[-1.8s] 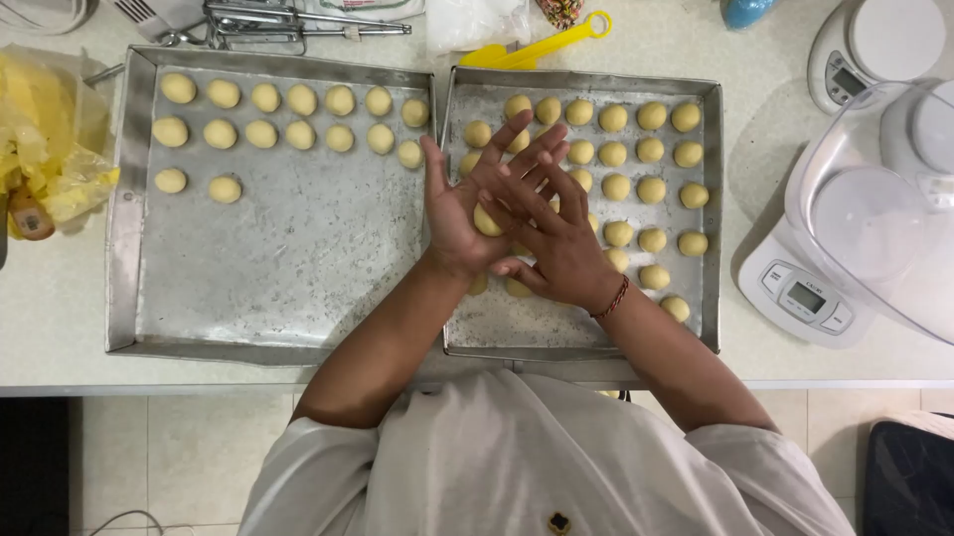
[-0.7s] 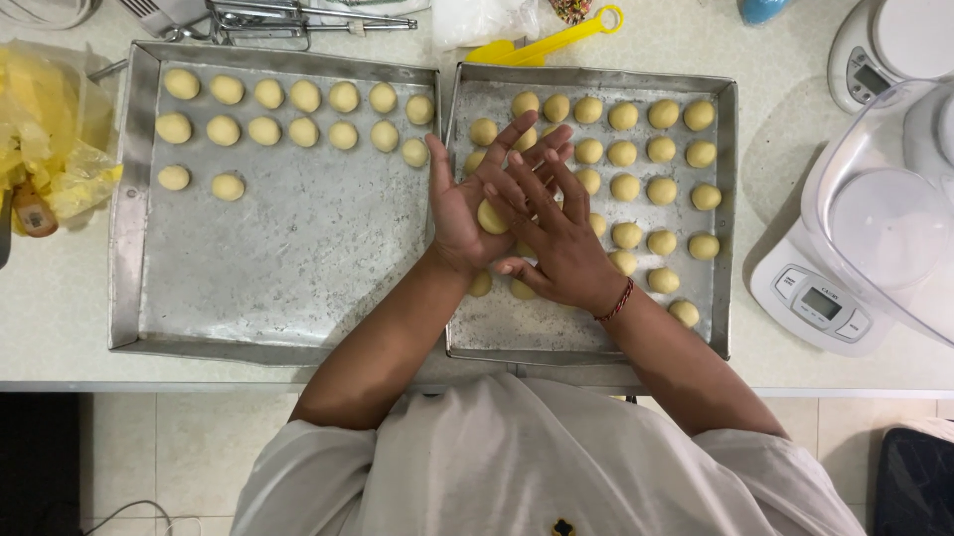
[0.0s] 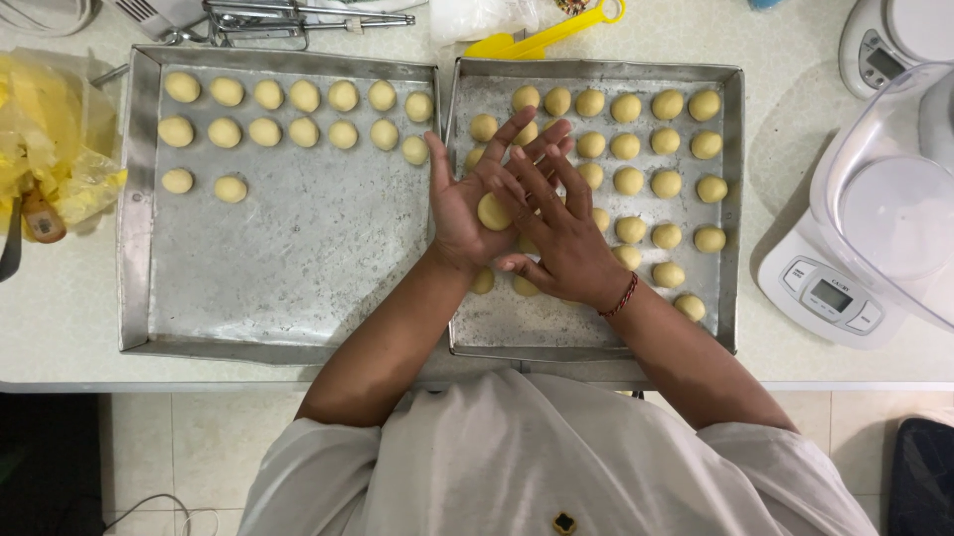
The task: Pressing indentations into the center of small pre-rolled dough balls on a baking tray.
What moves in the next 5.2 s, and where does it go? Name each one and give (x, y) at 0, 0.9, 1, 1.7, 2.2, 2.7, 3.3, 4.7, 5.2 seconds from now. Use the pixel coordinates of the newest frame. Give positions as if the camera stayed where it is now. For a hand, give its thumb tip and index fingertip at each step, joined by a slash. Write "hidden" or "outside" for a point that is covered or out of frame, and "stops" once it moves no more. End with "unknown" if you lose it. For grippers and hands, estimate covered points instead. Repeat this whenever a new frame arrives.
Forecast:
right hand: (492, 267)/(488, 184) (486, 283)/(480, 194) (489, 284)/(479, 194) (486, 300)/(472, 205) (492, 288)/(489, 185) (498, 283)/(495, 179) (491, 299)/(487, 194) (497, 278)/(496, 219) (498, 273)/(497, 217)

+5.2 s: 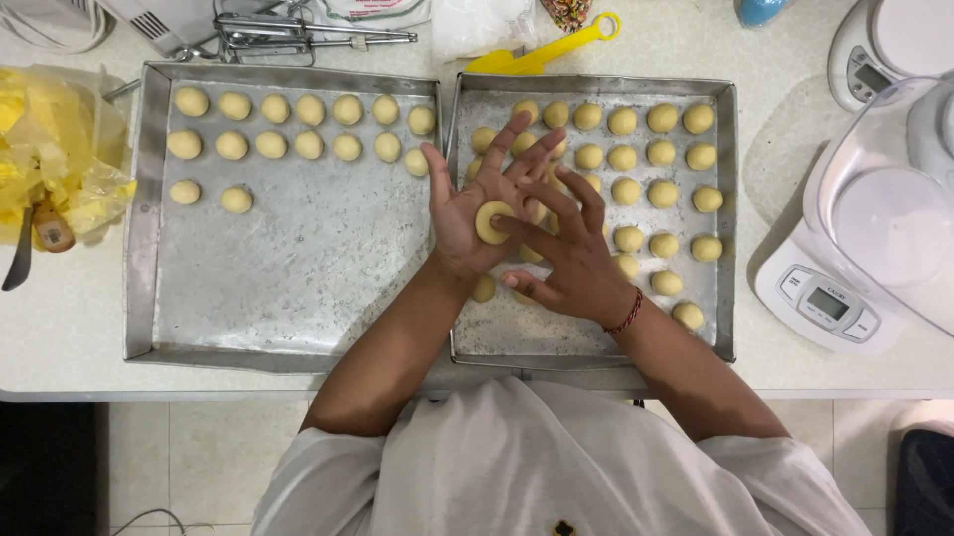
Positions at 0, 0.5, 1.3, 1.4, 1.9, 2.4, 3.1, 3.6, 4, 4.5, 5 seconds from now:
pale yellow dough piece: (495, 222) (492, 224) (503, 228) (506, 224) (510, 222) (526, 212) (497, 220) (508, 223) (506, 217) (508, 213) (517, 219)
left hand: (414, 149)/(526, 113) (408, 148)/(515, 105) (414, 148)/(521, 103) (414, 151)/(525, 103) (417, 152)/(524, 103) (451, 148)/(544, 124) (436, 142)/(545, 129) (471, 144)/(570, 142) (467, 143)/(572, 143) (456, 141)/(571, 143) (463, 143)/(579, 151)
right hand: (500, 281)/(499, 226) (494, 281)/(493, 228) (495, 269)/(507, 229) (492, 267)/(509, 224) (498, 262)/(512, 222) (521, 231)/(524, 208) (523, 233)/(525, 199) (506, 247)/(511, 224) (501, 252)/(509, 218) (496, 261)/(507, 219) (524, 226)/(521, 224)

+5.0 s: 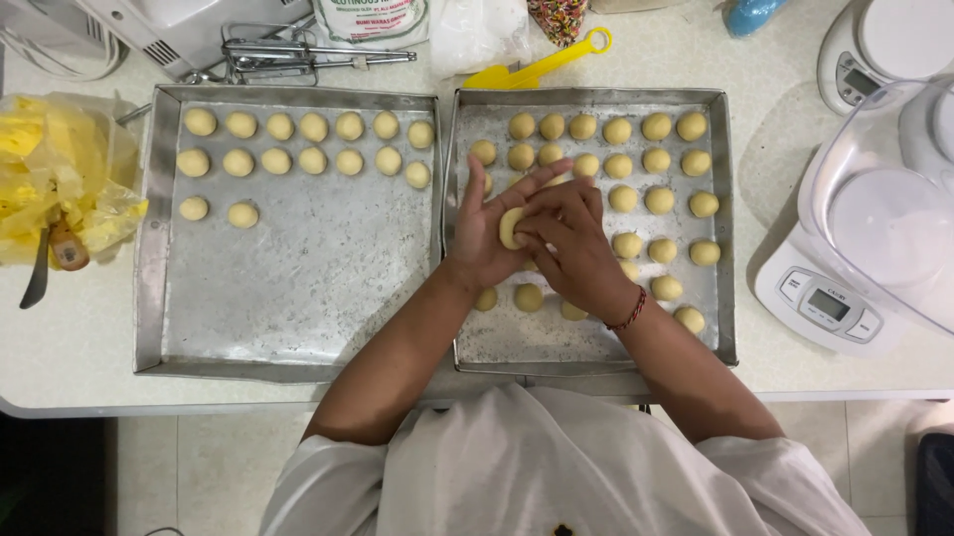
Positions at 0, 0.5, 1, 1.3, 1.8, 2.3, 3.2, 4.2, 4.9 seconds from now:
pale yellow dough piece: (514, 228) (513, 225) (527, 207) (508, 208) (516, 213) (588, 153) (479, 119) stops
small dough ball: hidden hidden hidden hidden hidden hidden hidden (495, 262) (496, 281)
left hand: (460, 156)/(573, 160) (462, 157)/(563, 160) (462, 155)/(564, 155) (448, 149)/(560, 143) (467, 161)/(564, 161) (546, 190)/(585, 197) (583, 240)/(588, 238) (503, 236)/(507, 227) (496, 289)/(497, 269)
right hand: (521, 234)/(519, 233) (554, 207)/(540, 194) (521, 236)/(542, 213) (513, 239)/(524, 210) (508, 240)/(521, 218) (612, 156)/(601, 154) (489, 131)/(488, 125) (487, 314)/(481, 310) (512, 262)/(510, 238)

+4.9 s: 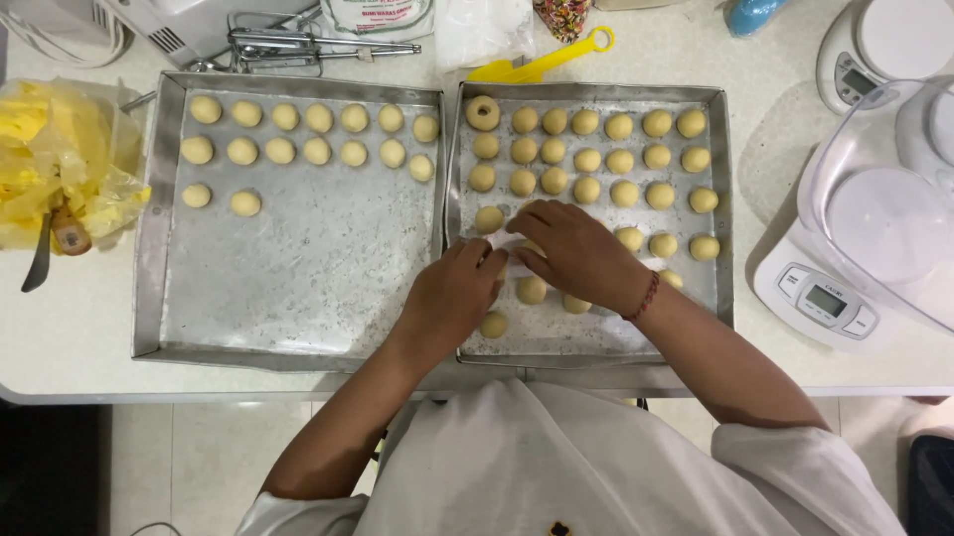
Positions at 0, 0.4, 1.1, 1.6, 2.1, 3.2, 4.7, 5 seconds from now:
small dough ball: (496, 272) (488, 293) stops
small dough ball: (489, 219) (485, 221) (499, 256) stops
small dough ball: (481, 177) (481, 177) (489, 181) (487, 214) stops
small dough ball: (486, 146) (486, 146) (486, 146) (493, 148) (490, 159) stops
small dough ball: (525, 119) (525, 119) (525, 119) (525, 119) (525, 123) (630, 137) (611, 154) (608, 158)
small dough ball: (536, 251) (536, 251) (536, 251) (536, 251) (536, 251) (536, 249) (541, 280) (535, 282)
left hand: (496, 280)/(498, 260) (474, 247)/(472, 229) (488, 189)/(481, 170) (506, 160)/(482, 144) (494, 170)/(479, 142) (541, 315)/(547, 272) (537, 292)/(536, 267) (533, 234)/(537, 208)
right hand: (513, 253)/(511, 229) (488, 232)/(480, 211) (519, 245)/(513, 220) (554, 133)/(543, 114) (532, 130)/(515, 109) (629, 125)/(619, 113) (588, 148)/(578, 142) (583, 153)/(576, 147)

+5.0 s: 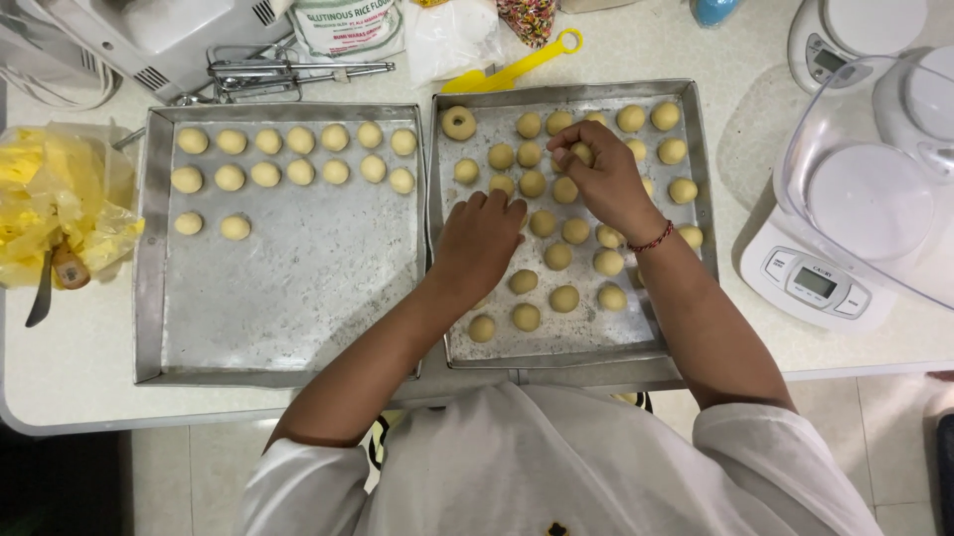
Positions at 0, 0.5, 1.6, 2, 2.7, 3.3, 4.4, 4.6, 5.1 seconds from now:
small dough ball: (501, 156) (501, 156) (501, 156) (503, 155) (508, 167) (519, 194) stops
small dough ball: (516, 219) hidden (522, 258) stops
small dough ball: (543, 223) (543, 223) (543, 223) (543, 223) (543, 223) (543, 223) (543, 223) (547, 224) (553, 251)
left hand: (516, 234)/(517, 208) (522, 248)/(523, 228) (519, 228)/(511, 198) (501, 167)/(498, 154) (510, 188)/(508, 163) (568, 322)/(571, 310) (579, 321)/(576, 294) (536, 252)/(548, 241) (540, 221)/(542, 224)
right hand: (555, 151)/(549, 146) (554, 153)/(548, 148) (554, 153)/(548, 148) (536, 197)/(545, 174) (534, 196)/(547, 177) (537, 187)/(544, 171) (536, 187)/(547, 166) (579, 229)/(579, 203) (573, 252)/(581, 218)

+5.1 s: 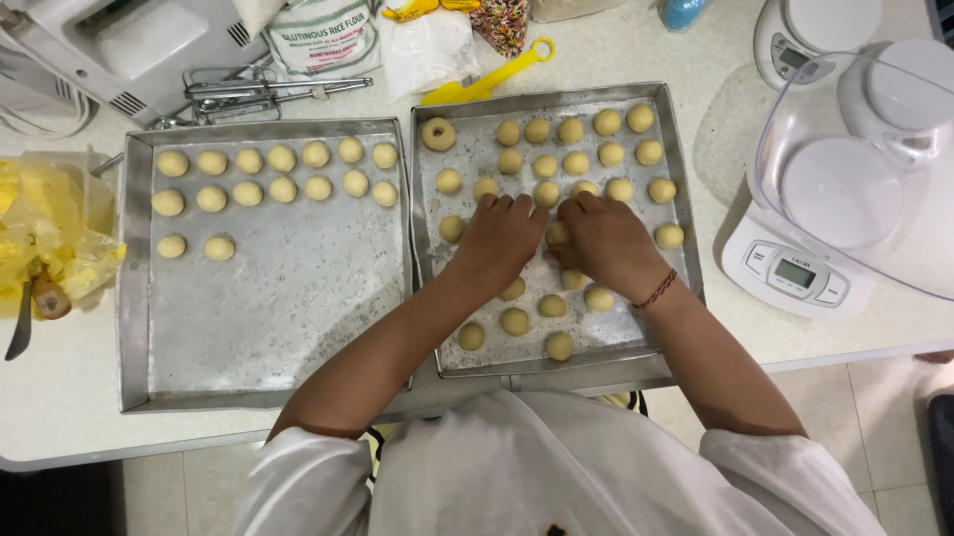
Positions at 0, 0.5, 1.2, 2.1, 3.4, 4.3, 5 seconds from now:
small dough ball: (538, 254) (545, 278) stops
left hand: (524, 226)/(526, 229) (521, 215)/(519, 194) (514, 162)/(508, 145) (506, 142)/(506, 119) (545, 211)/(542, 190) (589, 194)/(562, 186) (584, 175)/(579, 157)
right hand: (559, 255)/(565, 221) (631, 312)/(624, 280) (542, 205)/(556, 186) (538, 177)/(545, 157) (608, 218)/(617, 209) (631, 208)/(653, 217) (616, 188)/(633, 175)

